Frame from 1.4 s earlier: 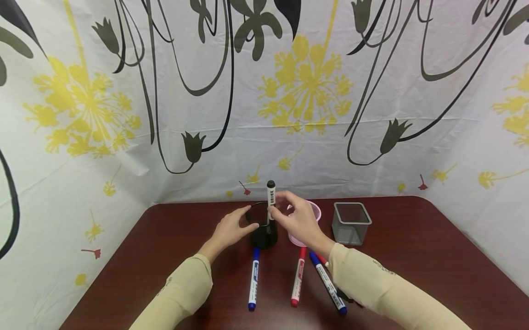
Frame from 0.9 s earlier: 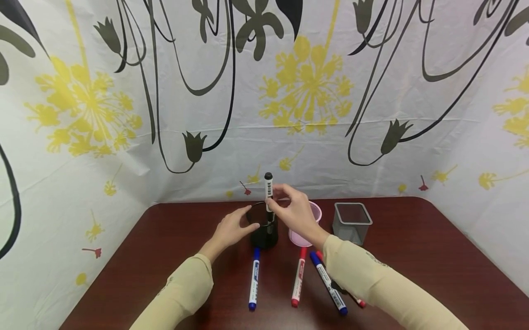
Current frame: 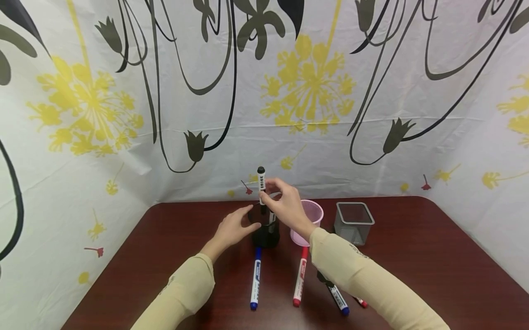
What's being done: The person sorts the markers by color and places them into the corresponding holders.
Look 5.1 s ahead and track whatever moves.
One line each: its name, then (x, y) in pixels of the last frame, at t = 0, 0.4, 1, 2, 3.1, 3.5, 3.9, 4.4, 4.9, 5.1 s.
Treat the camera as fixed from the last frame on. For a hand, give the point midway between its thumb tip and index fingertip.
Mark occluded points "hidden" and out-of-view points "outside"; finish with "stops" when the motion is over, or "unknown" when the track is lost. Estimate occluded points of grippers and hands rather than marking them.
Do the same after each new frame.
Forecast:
black-capped white marker: (262, 190) (259, 190) (259, 196) (261, 208) (256, 220) (262, 223) stops
right hand: (265, 189) (263, 190) (262, 195) (264, 209) (267, 213) (272, 215) (281, 222) (307, 240) (337, 224) (342, 211)

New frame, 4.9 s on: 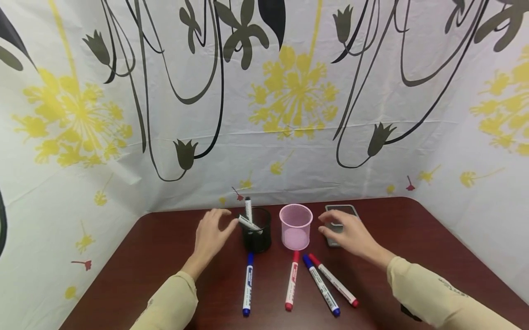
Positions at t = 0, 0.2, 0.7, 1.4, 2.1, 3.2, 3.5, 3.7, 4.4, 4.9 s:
red-capped white marker: (293, 280) (293, 280) (293, 280) (293, 280) (293, 277) (290, 284) (290, 284) (290, 283) (296, 291) (297, 291)
left hand: (241, 217) (248, 222) (288, 266) (293, 282) (294, 294) (297, 298) (299, 297) (300, 297) (302, 291) (303, 293)
right hand: (324, 225) (329, 212) (315, 207) (306, 211) stops

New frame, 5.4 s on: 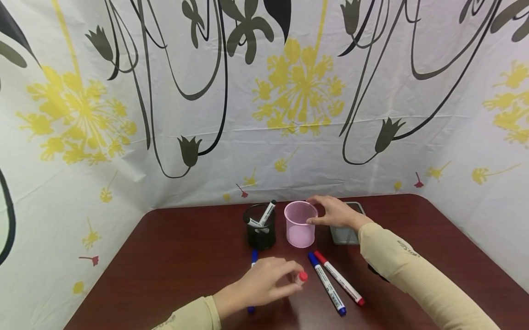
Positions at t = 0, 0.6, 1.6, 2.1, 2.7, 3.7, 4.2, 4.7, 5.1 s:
red-capped white marker: (299, 279) (293, 273) (289, 252) (286, 241) (286, 228) (287, 210) (290, 202) (291, 194) (294, 190)
left hand: (307, 282) (305, 265) (300, 244) (297, 232) (295, 219) (297, 198) (299, 189) (301, 182) (303, 176)

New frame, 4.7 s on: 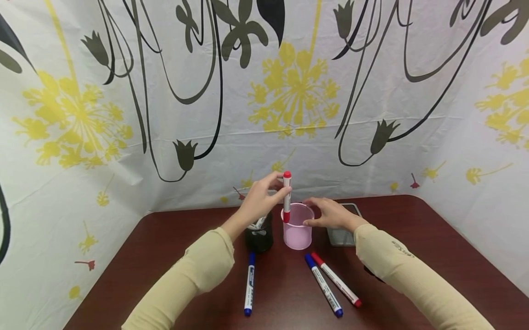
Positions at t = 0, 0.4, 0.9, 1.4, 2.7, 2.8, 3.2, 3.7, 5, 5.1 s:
red-capped white marker: (287, 196) (289, 192) (289, 189) (291, 189) (289, 206) (289, 208) (290, 214) (290, 221) stops
left hand: (296, 184) (298, 178) (298, 176) (299, 176) (298, 194) (297, 196) (297, 203) (295, 204) (332, 277) (334, 284)

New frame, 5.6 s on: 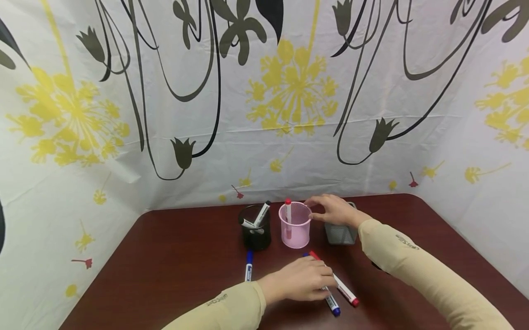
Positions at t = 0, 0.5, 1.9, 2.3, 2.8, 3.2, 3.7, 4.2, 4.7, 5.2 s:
red-capped white marker: (339, 283) (342, 288) (342, 292) (341, 296) (341, 297) (345, 287) (337, 285) (311, 268) (294, 237) (285, 219)
left hand: (338, 290) (342, 291) (344, 289) (342, 293) (343, 290) (347, 284) (340, 283) (323, 270) (304, 231) (294, 210)

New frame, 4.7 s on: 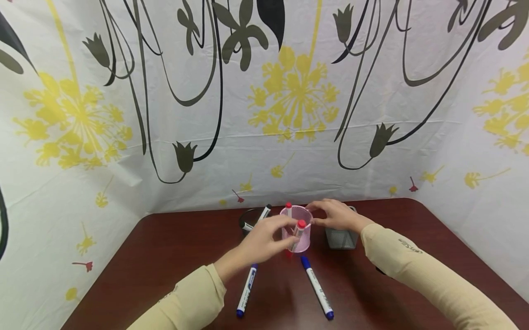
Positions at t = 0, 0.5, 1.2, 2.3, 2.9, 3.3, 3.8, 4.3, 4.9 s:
red-capped white marker: (295, 239) (287, 222) (288, 202) (295, 192) (296, 193) (295, 197) (296, 202) (296, 213) (295, 221)
left hand: (305, 234) (295, 213) (295, 192) (302, 183) (304, 184) (302, 189) (304, 195) (303, 205) (302, 212)

